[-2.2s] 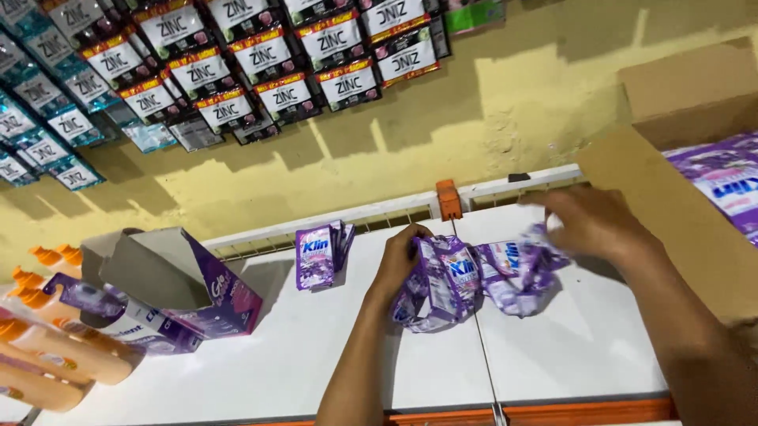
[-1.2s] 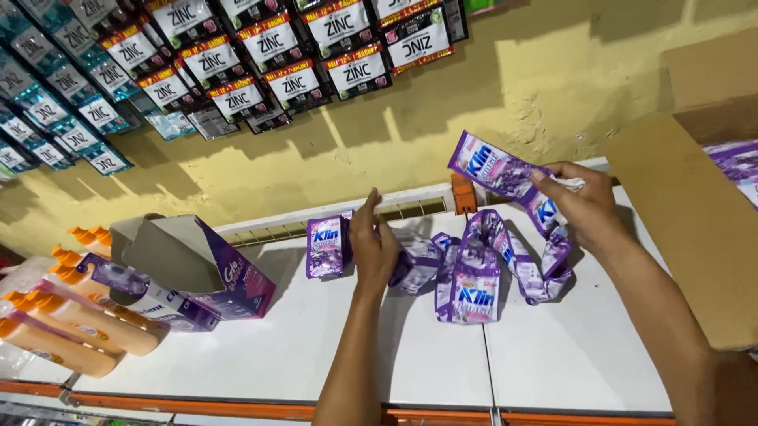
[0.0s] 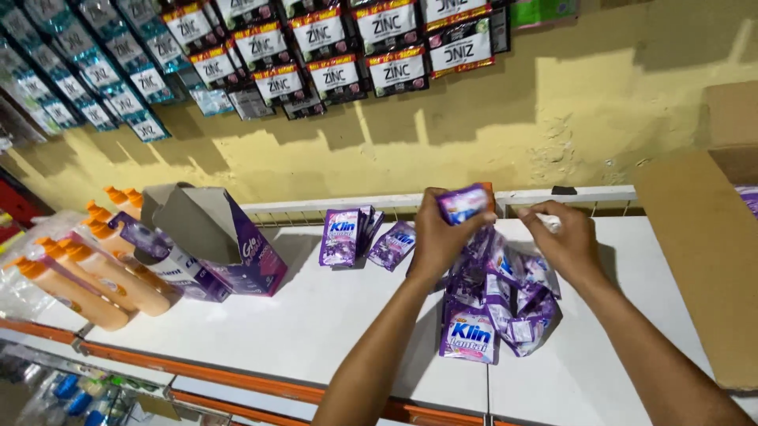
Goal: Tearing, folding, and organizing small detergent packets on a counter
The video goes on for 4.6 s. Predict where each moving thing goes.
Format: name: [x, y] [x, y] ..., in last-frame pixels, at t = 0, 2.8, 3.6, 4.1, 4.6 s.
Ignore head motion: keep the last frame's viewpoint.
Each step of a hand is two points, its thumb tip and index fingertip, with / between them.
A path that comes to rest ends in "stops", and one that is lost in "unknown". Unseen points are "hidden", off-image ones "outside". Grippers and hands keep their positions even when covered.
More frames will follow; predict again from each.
long strip of purple Klin detergent sachets: [486, 284] [553, 211] [591, 226] [554, 257] [566, 280]
crumpled white tissue: [547, 221] hidden hidden [682, 58] [586, 160]
left hand: [501, 224]/[458, 203] [551, 254]/[541, 227] [493, 306]/[499, 282] [435, 307]/[422, 258] [486, 248]/[478, 234]

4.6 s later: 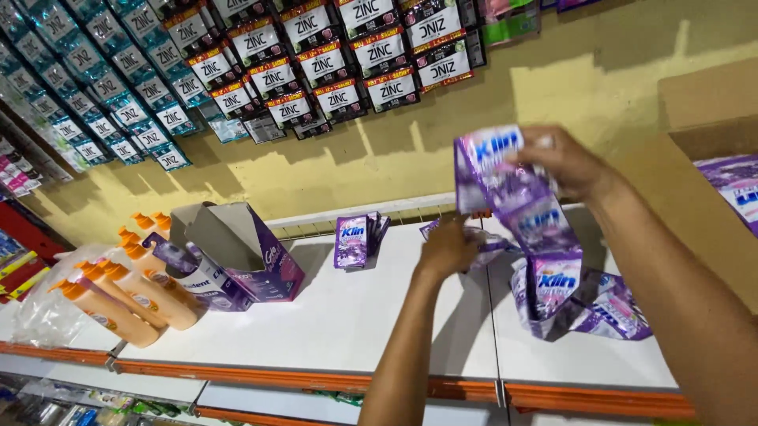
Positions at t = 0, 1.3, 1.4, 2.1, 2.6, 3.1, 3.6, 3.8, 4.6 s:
long strip of purple Klin detergent sachets: [545, 248] [520, 286] [517, 285] [527, 296] [523, 301] [523, 309] [526, 307] [525, 302] [532, 306]
crumpled white tissue: [541, 143] [482, 228] [481, 214] [479, 233] [461, 244] [458, 249] [464, 240] [484, 201] [483, 200]
left hand: [478, 234]/[470, 224] [462, 213]/[480, 218] [468, 218]/[485, 217] [468, 216]/[482, 218] [450, 208]/[471, 209] [454, 211]/[474, 215] [457, 218]/[475, 225] [459, 209]/[486, 215] [469, 218]/[489, 217]
right hand: [501, 167]/[496, 157] [485, 235]/[471, 221] [487, 221]/[486, 208] [499, 244]/[476, 231] [475, 242]/[470, 244] [468, 249]/[468, 253] [472, 244]/[479, 246] [493, 217]/[494, 218] [482, 217]/[485, 224]

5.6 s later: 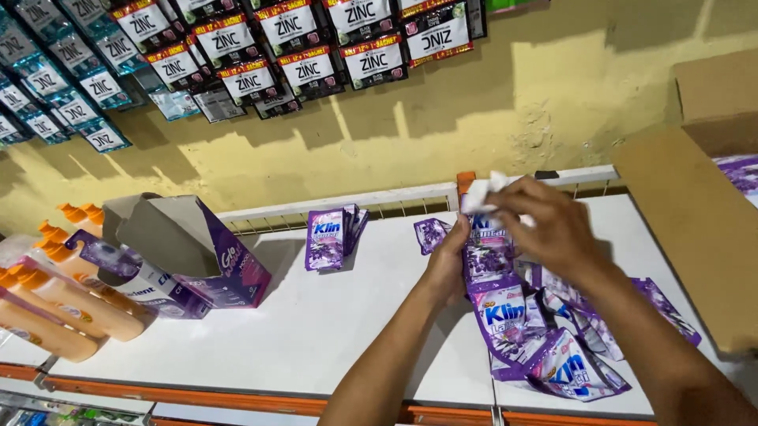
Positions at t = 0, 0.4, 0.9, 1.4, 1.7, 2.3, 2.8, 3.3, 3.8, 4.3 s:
long strip of purple Klin detergent sachets: [535, 317] [535, 316] [526, 309] [525, 304] [528, 308] [530, 314] [529, 313] [532, 313] [532, 308] [532, 306]
crumpled white tissue: [484, 193] [483, 205] [458, 257] [479, 228] [478, 228] [455, 252] [500, 184] [473, 204] [475, 224] [481, 222]
left hand: [466, 215]/[490, 214] [453, 212]/[481, 214] [444, 201]/[470, 205] [438, 202]/[483, 204] [445, 204]/[477, 200] [445, 210]/[468, 219] [459, 212]/[485, 213] [462, 214]/[484, 212] [450, 208]/[474, 207] [449, 209]/[473, 211]
right hand: [496, 217]/[488, 209] [492, 230]/[483, 234] [481, 265]/[471, 269] [494, 247]/[481, 246] [498, 246]/[483, 251] [473, 254]/[461, 261] [503, 209]/[497, 204] [483, 221]/[477, 221] [494, 237]/[487, 234] [493, 247]/[482, 244]

